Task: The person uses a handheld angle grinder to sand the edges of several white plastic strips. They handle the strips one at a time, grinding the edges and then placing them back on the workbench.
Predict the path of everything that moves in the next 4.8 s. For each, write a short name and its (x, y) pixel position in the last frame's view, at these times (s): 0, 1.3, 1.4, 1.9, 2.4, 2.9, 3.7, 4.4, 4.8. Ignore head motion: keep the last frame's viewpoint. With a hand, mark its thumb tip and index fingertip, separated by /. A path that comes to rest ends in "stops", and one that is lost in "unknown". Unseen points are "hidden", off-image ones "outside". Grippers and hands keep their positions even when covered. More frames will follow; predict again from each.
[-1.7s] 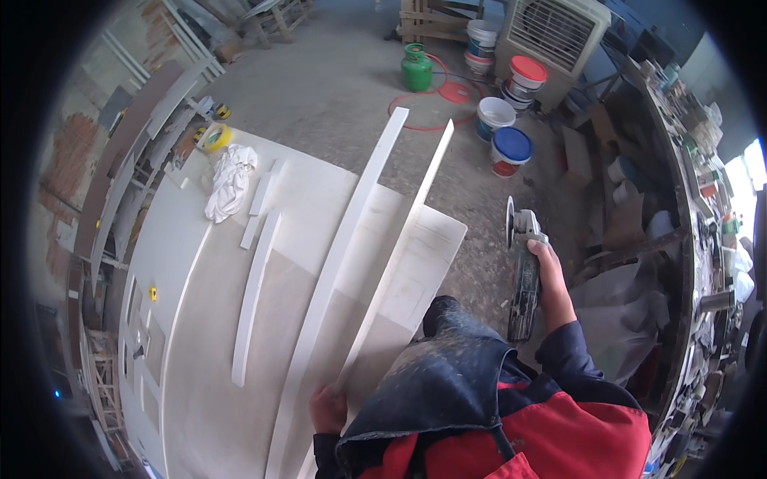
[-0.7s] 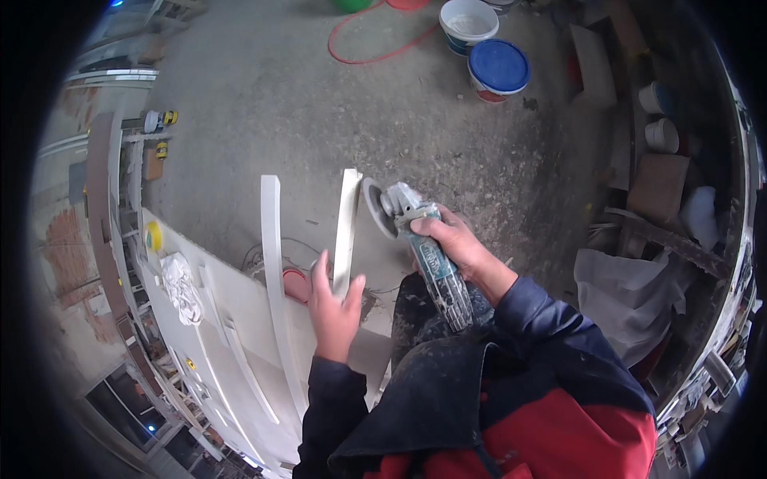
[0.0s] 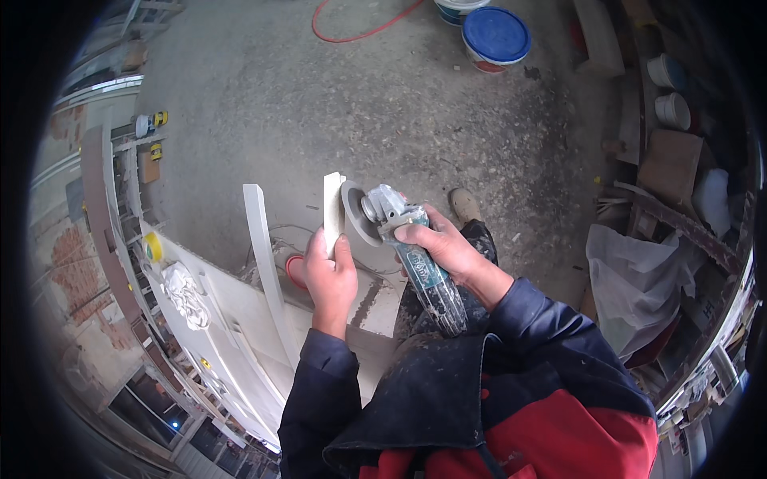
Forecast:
angle grinder: (417, 257) (411, 258) (412, 258) (407, 253) (408, 252) (411, 248) (427, 247) (445, 295) (370, 380)
long white strip: (332, 234) (326, 230) (326, 230) (324, 241) (323, 242) (322, 240) (330, 244) (368, 333) (356, 369)
left hand: (341, 238)/(336, 230) (339, 245)/(336, 237) (339, 245)/(335, 237) (339, 248)/(335, 236) (336, 248)/(334, 243) (336, 250)/(333, 246) (342, 251)/(326, 236) (367, 390)/(358, 390) (365, 384)/(351, 385)
right hand: (397, 230)/(397, 218) (390, 236)/(390, 217) (389, 236)/(390, 216) (385, 238)/(386, 217) (384, 234)/(388, 214) (389, 234)/(392, 210) (405, 223)/(410, 211) (435, 327)/(448, 254) (389, 393)/(360, 368)

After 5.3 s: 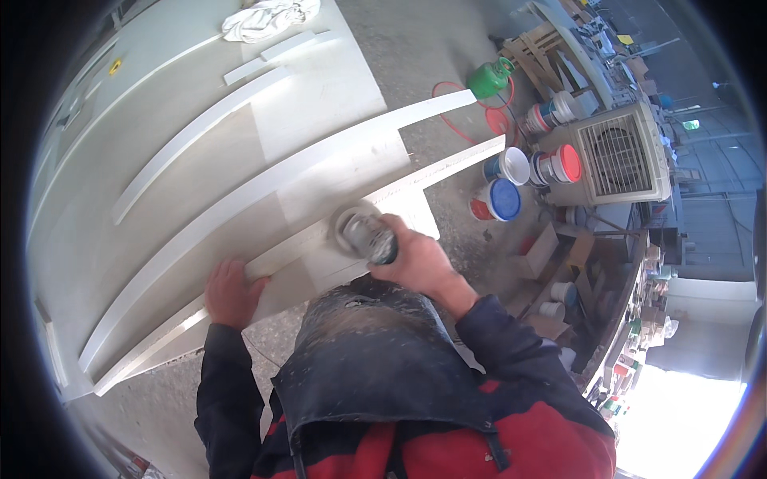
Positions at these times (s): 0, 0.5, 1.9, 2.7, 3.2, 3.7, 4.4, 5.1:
angle grinder: (372, 238) (474, 189) (478, 286) (474, 303) (497, 284) (494, 291) (522, 275) (516, 268)
long white strip: (294, 248) (323, 229) (272, 267) (97, 127) (118, 353) (152, 415) (245, 293) (249, 286)
left hand: (263, 282)/(244, 268) (252, 284)/(232, 271) (223, 311)/(216, 306) (121, 382)/(101, 366) unknown
right hand: (373, 268)/(384, 219) (463, 201)/(484, 175) (491, 265)/(483, 265) (487, 285)/(482, 281) (504, 265)/(497, 261) (500, 274)/(493, 271) (535, 254)/(526, 250) (528, 253)/(518, 250)

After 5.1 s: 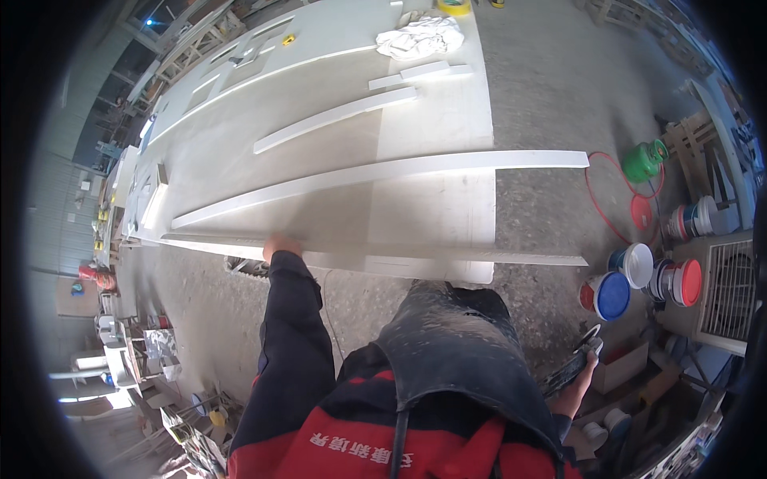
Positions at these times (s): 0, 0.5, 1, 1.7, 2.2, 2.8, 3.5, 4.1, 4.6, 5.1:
angle grinder: (573, 363) (576, 376) (557, 391) (307, 277) (248, 254) (299, 261) (437, 270) (556, 265) (602, 257) (597, 255)
long white strip: (342, 250) (337, 235) (330, 229) (277, 249) (252, 249) (284, 254) (345, 265) (383, 258) (371, 243) (356, 242)
left hand: (291, 241)/(286, 242) (290, 226)/(288, 232) (261, 238)/(242, 227) (243, 255)/(246, 238) (244, 251)/(245, 237) (244, 255)/(246, 238) (237, 254)/(242, 237) (229, 250)/(235, 234) (229, 244)/(231, 233) (414, 253)/(417, 235)
right hand: (592, 353)/(585, 346) (593, 371)/(582, 361) (581, 379)/(572, 370) (294, 292)/(327, 255) (244, 269)/(255, 237) (291, 283)/(308, 242) (424, 291)/(461, 252) (542, 273)/(580, 251) (591, 244)/(631, 236) (584, 266)/(609, 229)

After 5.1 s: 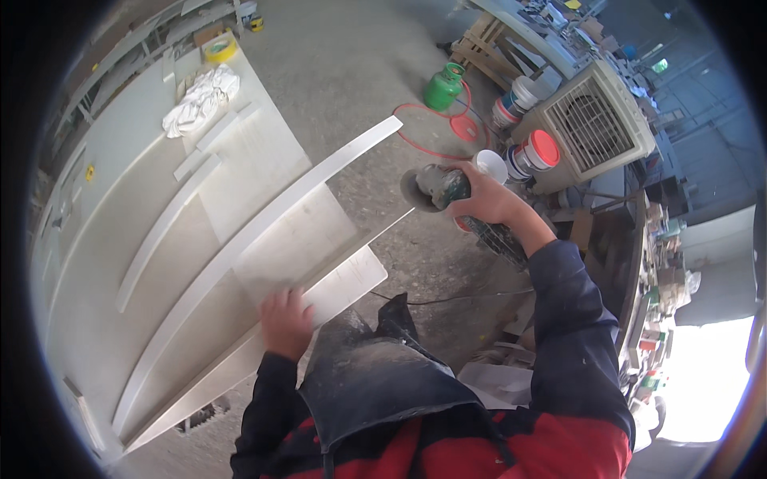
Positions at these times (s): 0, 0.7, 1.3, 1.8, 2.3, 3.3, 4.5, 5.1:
angle grinder: (455, 194) (419, 189) (435, 188) (442, 217) (435, 219) (468, 236) (460, 300) (460, 323)
long white strip: (258, 335) (291, 321) (295, 331) (321, 300) (327, 288) (256, 341) (258, 332) (223, 288)
left hand: (309, 307)/(298, 290) (341, 279)/(340, 260) (325, 321)/(322, 301) (351, 298)/(345, 283) (349, 299)/(346, 285) (314, 336)/(287, 323) (219, 391)/(201, 380) (169, 364)/(154, 355)
right hand: (451, 211)/(451, 168) (431, 198)/(400, 179) (441, 201)/(421, 181) (438, 215)/(416, 216) (434, 219)/(411, 222) (450, 219)/(448, 225) (468, 282)/(459, 288) (468, 301)/(458, 307)

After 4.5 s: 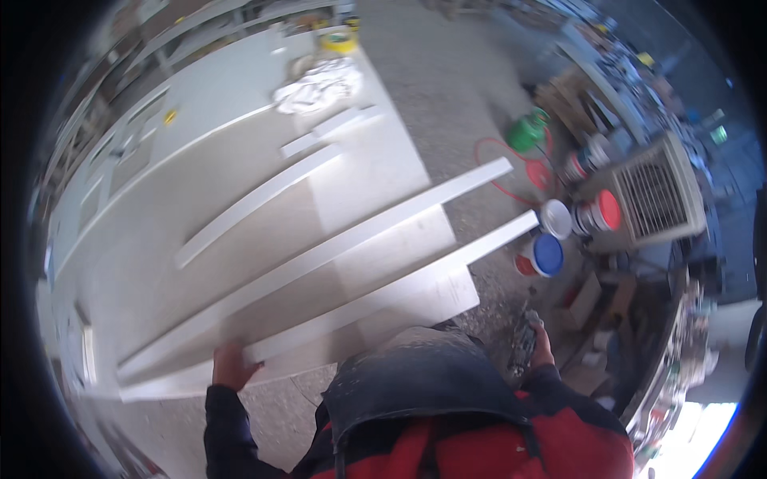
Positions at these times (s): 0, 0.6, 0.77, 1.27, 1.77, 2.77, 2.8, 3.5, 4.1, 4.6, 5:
angle grinder: (525, 339) (518, 360) (515, 363) (516, 368) (515, 367) (512, 371) (513, 369) (500, 342) (494, 318) (475, 303) (464, 296)
long white strip: (330, 321) (314, 268) (299, 257) (301, 229) (309, 221) stops
short white strip: (254, 199) (254, 199) (254, 199) (254, 199) (254, 199) (299, 185) (308, 193) (404, 290) (464, 273) stops
left hand: (262, 367)/(245, 350) (220, 325)/(204, 309) (221, 304)/(206, 287) (241, 277)/(229, 262) (240, 273)/(228, 259) (262, 226)/(258, 204) (268, 235)/(264, 212) (373, 327)/(372, 294) (451, 281)/(446, 252) (461, 287)/(446, 257) (459, 287)/(445, 258)
right hand: (536, 324)/(527, 328) (530, 342)/(520, 345) (525, 348)/(516, 352) (529, 353)/(518, 357) (527, 348)/(516, 352) (526, 359)/(516, 355) (527, 355)/(516, 351) (501, 311)/(485, 323) (503, 294)/(473, 300) (489, 280)/(450, 284) (473, 274)/(444, 275)

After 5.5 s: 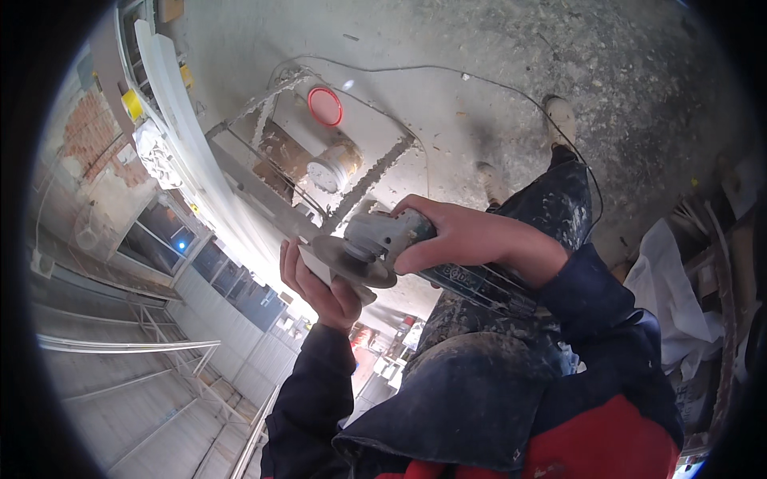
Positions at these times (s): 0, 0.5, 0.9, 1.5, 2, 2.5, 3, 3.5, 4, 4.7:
angle grinder: (431, 257) (487, 270) (551, 296) (551, 297) (530, 295) (476, 310) (458, 299) (464, 294) stops
short white strip: (318, 266) (326, 252) (286, 246) (369, 229) (372, 223) (353, 275) (349, 280) (352, 286) stops
left hand: (338, 278)/(305, 244) (344, 265)/(310, 236) (301, 255)/(279, 245) (287, 287)/(294, 280) (317, 273)/(335, 280) (367, 282)/(332, 256) (363, 285)/(334, 258) (367, 294)/(334, 263) stops
right hand: (397, 269)/(389, 227) (455, 257)/(441, 225) (541, 271)/(534, 236) (538, 264)/(530, 255) (501, 260)/(495, 254) (448, 304)/(440, 277) (429, 302)/(420, 261) (438, 307)/(427, 257) (429, 299)/(419, 253) (441, 301)/(430, 258)

